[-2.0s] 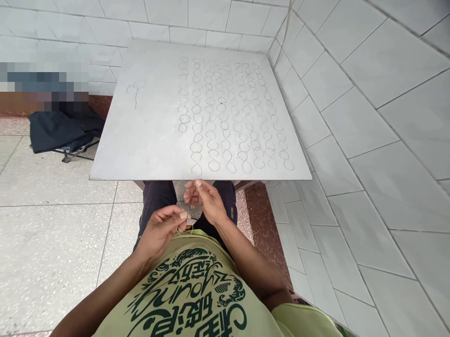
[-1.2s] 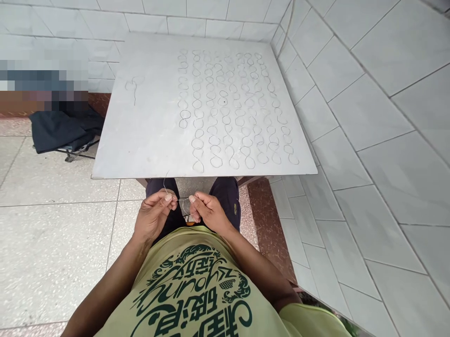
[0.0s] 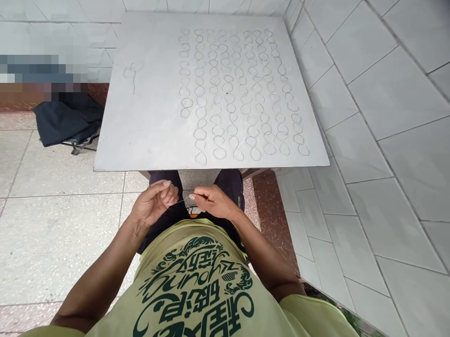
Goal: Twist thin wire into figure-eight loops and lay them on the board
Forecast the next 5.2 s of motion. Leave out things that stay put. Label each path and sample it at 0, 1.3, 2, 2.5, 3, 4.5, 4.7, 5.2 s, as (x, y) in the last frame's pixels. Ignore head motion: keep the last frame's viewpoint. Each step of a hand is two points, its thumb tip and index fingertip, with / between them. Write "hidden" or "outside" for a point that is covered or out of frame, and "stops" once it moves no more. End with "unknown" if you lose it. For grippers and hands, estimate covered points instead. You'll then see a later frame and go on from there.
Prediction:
thin wire bent into a figure eight: (181, 200) (186, 178) (182, 192) (186, 191) (189, 192) (189, 197) (188, 199) (188, 189)
left hand: (171, 182)/(161, 198) (177, 184)/(186, 186) (182, 189)/(182, 193) (186, 196)/(186, 201) (186, 194)/(186, 200) (185, 190)/(184, 198) (187, 191)/(186, 199) (187, 189)/(187, 194)
right hand: (190, 196)/(203, 207) (194, 182)/(197, 196) (188, 193)/(192, 206) (193, 187)/(186, 185) (198, 185)/(191, 182) (196, 201)/(195, 201) (194, 201)/(197, 202) (201, 188)/(198, 182)

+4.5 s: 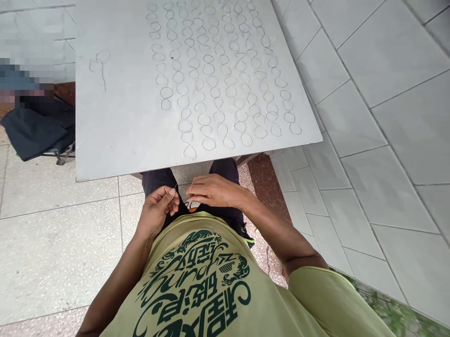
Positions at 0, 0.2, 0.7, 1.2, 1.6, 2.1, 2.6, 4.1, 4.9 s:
thin wire bent into a figure eight: (181, 197) (181, 199) (179, 188) stops
left hand: (176, 190)/(177, 198) (178, 191)/(179, 199) (178, 189)/(179, 194) (178, 189)/(181, 195) (185, 195)/(185, 191) (181, 194)/(181, 195) (163, 188)/(175, 187) (185, 192)/(184, 200) (169, 187)/(183, 190)
right hand: (189, 200)/(188, 200) (187, 200)/(191, 201) (192, 186)/(188, 179) (187, 184)/(190, 185) (187, 185)/(189, 187) (184, 189)/(188, 192) (189, 188)/(192, 190) (184, 187)/(178, 182) (189, 180)/(183, 180)

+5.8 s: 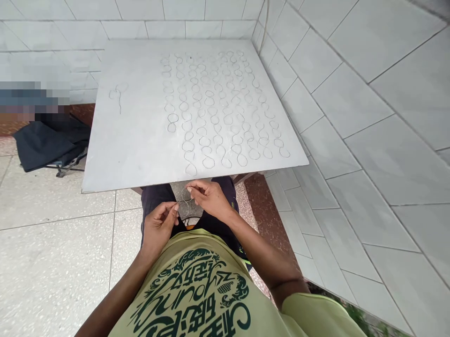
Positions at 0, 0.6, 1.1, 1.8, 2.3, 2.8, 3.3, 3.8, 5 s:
thin wire bent into a figure eight: (182, 199) (168, 153) (169, 148) (171, 146) (167, 145) (171, 183) (177, 190) (178, 188) (170, 143)
left hand: (178, 208)/(180, 207) (162, 153)/(164, 156) (166, 146)/(165, 146) (173, 153)/(169, 140) (163, 150)/(166, 149) (161, 180)/(162, 182) (172, 187)/(175, 185) (176, 192)/(176, 195) (166, 143)/(167, 148)
right hand: (189, 189)/(185, 190) (206, 202)/(204, 210) (205, 208)/(203, 214) (203, 211)/(202, 219) (203, 211)/(203, 221) (184, 174)/(177, 174) (186, 181)/(176, 175) (189, 188)/(180, 180) (206, 208)/(205, 217)

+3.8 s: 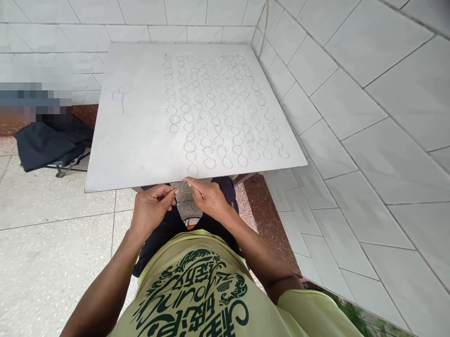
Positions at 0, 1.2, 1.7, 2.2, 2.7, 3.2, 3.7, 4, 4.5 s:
thin wire bent into a figure eight: (180, 188) (172, 144) stops
thin length of wire: (120, 100) (120, 100) (120, 100) (112, 92) (128, 113) (121, 144) (111, 149) (109, 150) (93, 164)
thin wire ring: (124, 90) (124, 90) (124, 90) (131, 99) (137, 106) (135, 134) stops
left hand: (178, 191)/(178, 195) (169, 144)/(169, 149) (166, 146)/(165, 146) (131, 103)/(118, 89) (144, 123)/(139, 114) (130, 156)/(128, 143) (131, 157)/(124, 153) (117, 158)/(120, 159) (92, 170)/(95, 175)
right hand: (192, 187)/(182, 180) (207, 208)/(206, 217) (206, 210)/(207, 219) (202, 213)/(202, 222) (202, 215)/(200, 220) (200, 217)/(197, 221) (200, 219)/(198, 223) (200, 220)/(199, 224) (193, 216)/(194, 224)

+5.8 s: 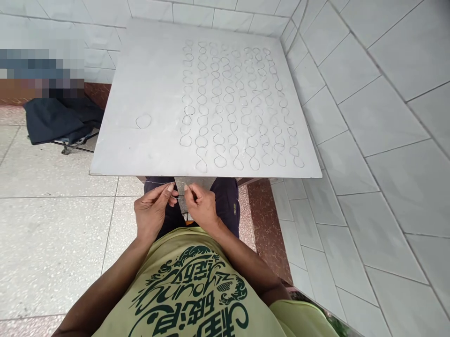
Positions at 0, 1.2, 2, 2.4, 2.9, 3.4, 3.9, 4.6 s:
thin length of wire: (174, 190) (175, 195) (177, 191) (175, 193) (181, 205) (187, 217) stops
left hand: (173, 188)/(174, 184) (184, 197)/(184, 199) (184, 199)/(185, 195) (185, 200)/(184, 199) (190, 214)/(188, 214) (188, 220)/(188, 222) (190, 222)/(188, 226) (193, 233)/(190, 235)
right hand: (186, 188)/(192, 202) (186, 207)/(191, 214) (187, 204)/(194, 213) (186, 204)/(192, 213) (190, 205)/(188, 204) (187, 213)/(183, 210) (188, 209)/(191, 205) (193, 199)/(200, 195)

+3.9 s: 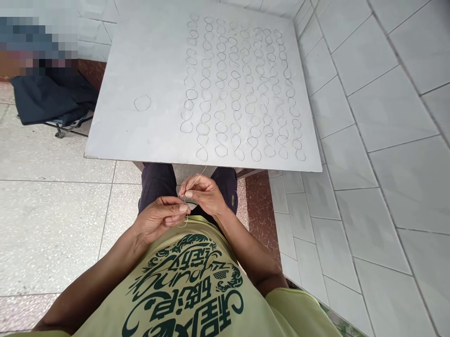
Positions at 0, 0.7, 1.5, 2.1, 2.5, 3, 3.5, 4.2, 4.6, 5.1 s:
thin length of wire: (186, 203) (186, 203) (187, 204) (188, 201) (185, 197) (186, 194) (184, 191) stops
left hand: (187, 209)/(186, 212) (190, 219)/(187, 221) (191, 216)/(190, 220) (192, 210)/(186, 216) (188, 202)/(185, 207) (185, 194)/(185, 196) (189, 198)/(187, 200) (188, 195)/(188, 196) (180, 187)/(186, 188) (190, 194)/(190, 196)
right hand: (186, 195)/(189, 192) (191, 186)/(198, 182) (197, 185)/(193, 183) (199, 182)/(195, 178) (204, 182)/(195, 177) (199, 189)/(192, 176) (204, 188)/(200, 173) (196, 182)/(190, 185) (196, 180)/(192, 185) (196, 181)/(193, 183)

